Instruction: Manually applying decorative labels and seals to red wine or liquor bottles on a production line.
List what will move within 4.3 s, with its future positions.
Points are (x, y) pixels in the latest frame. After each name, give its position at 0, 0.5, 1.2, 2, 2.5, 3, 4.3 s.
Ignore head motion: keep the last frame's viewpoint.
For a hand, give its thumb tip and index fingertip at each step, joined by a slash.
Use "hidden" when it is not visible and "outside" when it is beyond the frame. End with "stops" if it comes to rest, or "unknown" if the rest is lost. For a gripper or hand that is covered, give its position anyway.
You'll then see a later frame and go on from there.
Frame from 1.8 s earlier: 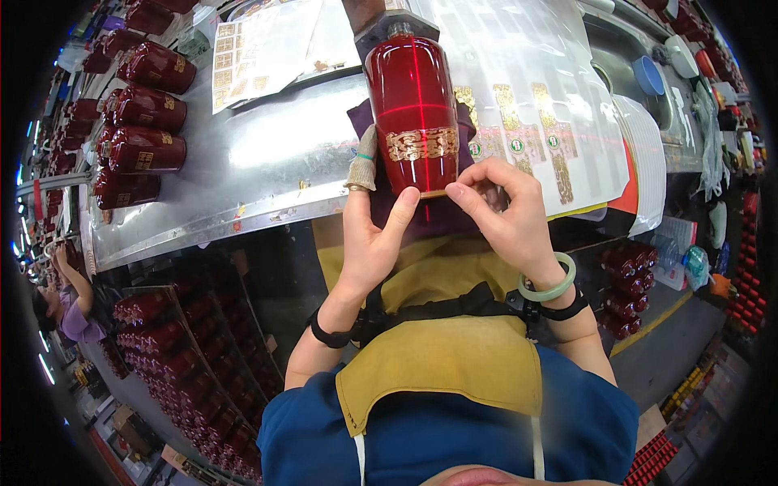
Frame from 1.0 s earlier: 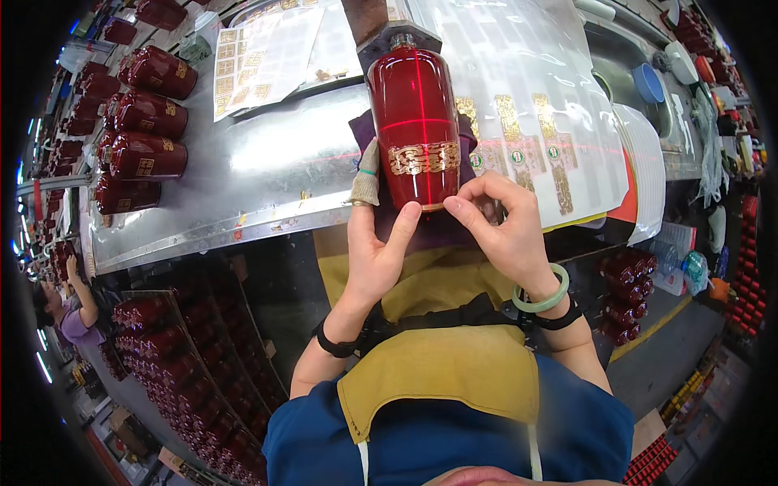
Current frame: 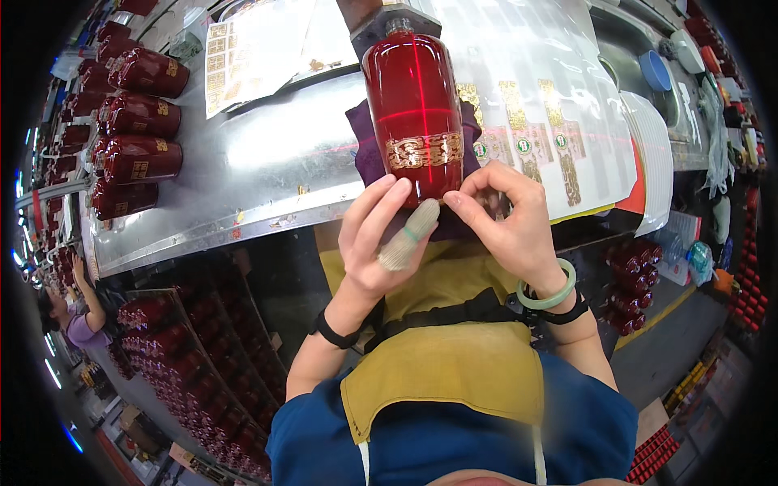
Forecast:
thin gold decal strip: (438, 202) (430, 202) (448, 198) (446, 198) (453, 210) (436, 208) (439, 203)
dark flat scraper card: (494, 203) (493, 203) (521, 198) (521, 202) (529, 219) (517, 215) (517, 211)
left hand: (416, 214)/(422, 202) (406, 203)/(408, 194) (409, 200)/(418, 191) (422, 198)/(374, 138) (401, 199)/(371, 141) (406, 198)/(373, 139) unknown
right hand: (452, 199)/(466, 200) (450, 199)/(465, 200) (477, 196)/(486, 193) (475, 205)/(487, 202) (477, 218)/(482, 214) (466, 212)/(469, 209) (473, 206)/(477, 204)

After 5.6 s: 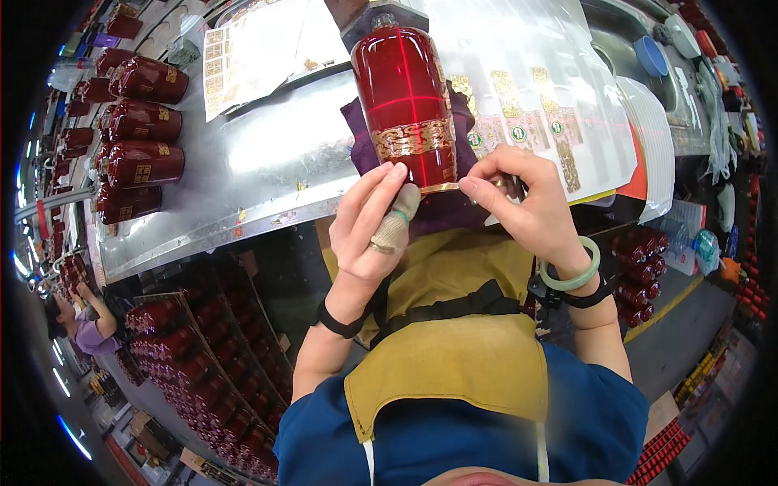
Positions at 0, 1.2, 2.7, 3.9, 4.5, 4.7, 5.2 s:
left hand: (409, 189)/(408, 186) (402, 188)/(393, 175) (408, 183)/(404, 170) (414, 187)/(430, 177) (400, 192)/(400, 179) (408, 193)/(418, 181) (401, 189)/(393, 170)

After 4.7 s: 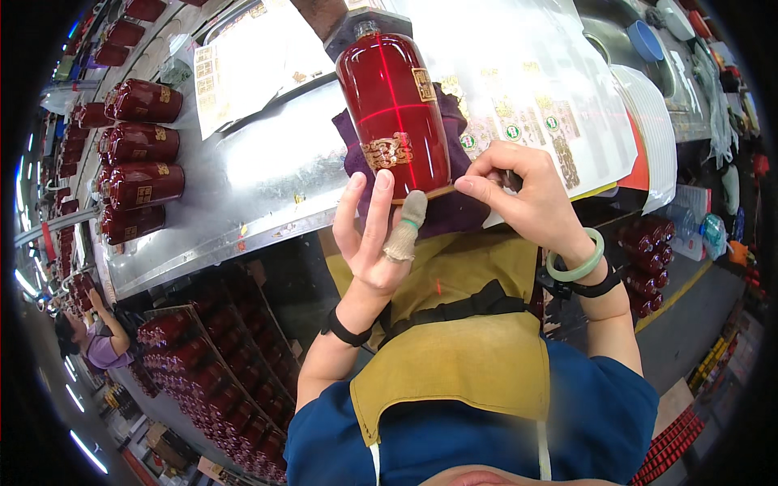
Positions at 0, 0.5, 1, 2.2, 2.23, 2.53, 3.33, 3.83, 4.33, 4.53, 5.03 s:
thin gold decal strip: (438, 192) (429, 195) (432, 193) (414, 200) (416, 199) (420, 198) (423, 197) (411, 199) (411, 195) stops
dark flat scraper card: (511, 181) (509, 182) (508, 181) (479, 184) (479, 183) (478, 184) (478, 183) (493, 181) (443, 222) (455, 213) (455, 212)
left hand: (403, 200)/(411, 189) (396, 197)/(385, 180) (404, 193)/(406, 185) (395, 197)/(387, 182) (395, 197)/(386, 182) (396, 199)/(386, 180) (397, 200)/(385, 181) (419, 196)/(397, 178) (402, 188)/(403, 150) (404, 189)/(376, 146) (392, 188)/(385, 153)
right hand: (462, 184)/(474, 183) (458, 189)/(470, 187) (457, 182)/(471, 182) (436, 185)/(453, 182) (434, 186)/(452, 180) (430, 184)/(451, 179) (433, 181)/(449, 179) (495, 163)/(484, 146) (448, 187)/(448, 180) (455, 177)/(457, 171) (454, 178)/(456, 173)

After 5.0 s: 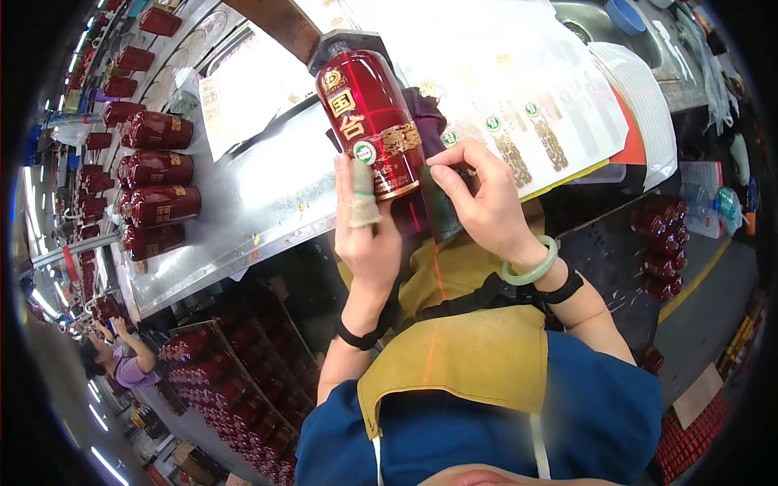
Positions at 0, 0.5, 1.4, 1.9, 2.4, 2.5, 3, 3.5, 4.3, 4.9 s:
red liquor bottle with gold decals: (370, 123) (368, 120) (370, 122) (374, 128) (566, 209) (641, 251) (628, 313) (665, 306) hidden hidden
red liquor bottle with gold decals: (154, 241) (154, 241) (154, 241) hidden hidden hidden hidden hidden hidden (166, 227)
left hand: (383, 189)/(368, 156) (395, 188)/(401, 157) (391, 189)/(355, 157) (335, 98)/(352, 92) (540, 254)/(540, 133) (570, 264)/(594, 145) (520, 108)/(537, 74) (379, 65)/(365, 40) (338, 147)/(336, 127) (154, 229)/(137, 246)
right hand: (436, 173)/(438, 168) (436, 170)/(438, 167) (446, 170)/(448, 165) (446, 124)/(433, 122) (617, 219)/(616, 199) (650, 250)/(648, 239) (633, 323)/(631, 321) (667, 315)/(666, 313) (688, 288)/(694, 284) (665, 169)/(668, 147)

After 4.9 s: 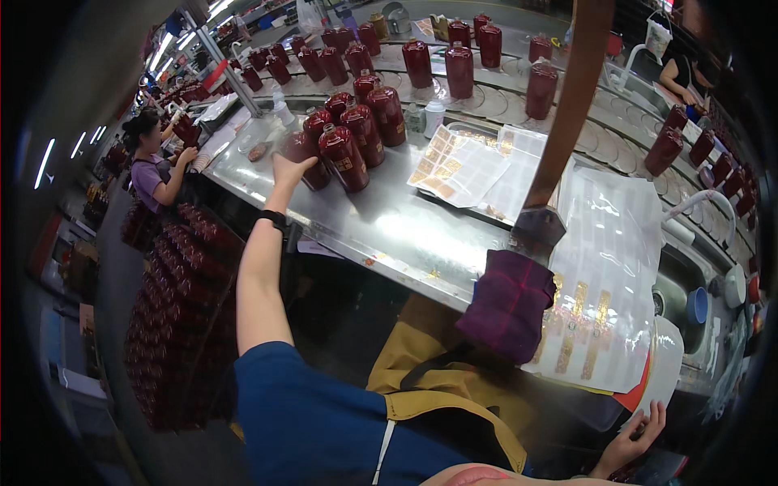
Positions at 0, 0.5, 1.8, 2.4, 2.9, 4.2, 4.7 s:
red liquor bottle with gold decals: (306, 162) (316, 188) (546, 273) (548, 274) (551, 278) (578, 304) (576, 307)
translucent white cover sheet: (660, 364) (660, 364) (666, 364) (651, 375) (680, 396) (547, 393) (544, 390)
left hand: (305, 154)/(281, 144) (294, 182)/(305, 164) (513, 332)/(521, 260) (509, 327)/(521, 261) (508, 325)/(521, 261) (507, 312)/(524, 258) (502, 309)/(525, 255)
right hand: (645, 416)/(657, 403) (580, 355)/(591, 338) (655, 340)/(657, 342) (661, 325)/(658, 318) (702, 413)/(703, 410) (522, 375)/(527, 370) (517, 374)/(525, 368)

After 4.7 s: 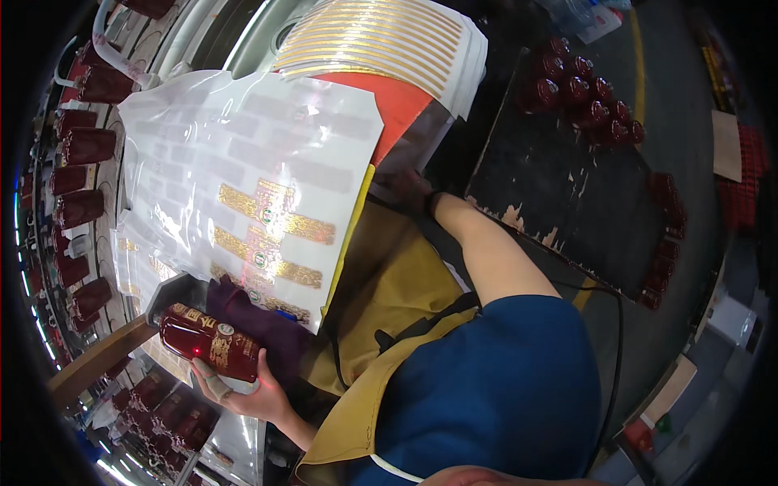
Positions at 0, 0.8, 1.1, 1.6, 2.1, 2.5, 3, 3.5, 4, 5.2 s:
left hand: (258, 347)/(194, 361) (256, 347)/(196, 361) (248, 348)/(195, 360) (257, 345)/(199, 360) (270, 340)/(201, 355) (270, 345)/(207, 353) (266, 348)/(206, 354) (266, 346)/(206, 354) (267, 343)/(206, 359) (266, 344)/(218, 353)
right hand: (386, 194)/(380, 181) (399, 185)/(395, 181) (423, 199)/(423, 195) (433, 202)/(428, 195) (397, 233)/(391, 223) (271, 131)/(269, 122) outside outside outside (253, 296)/(258, 281)

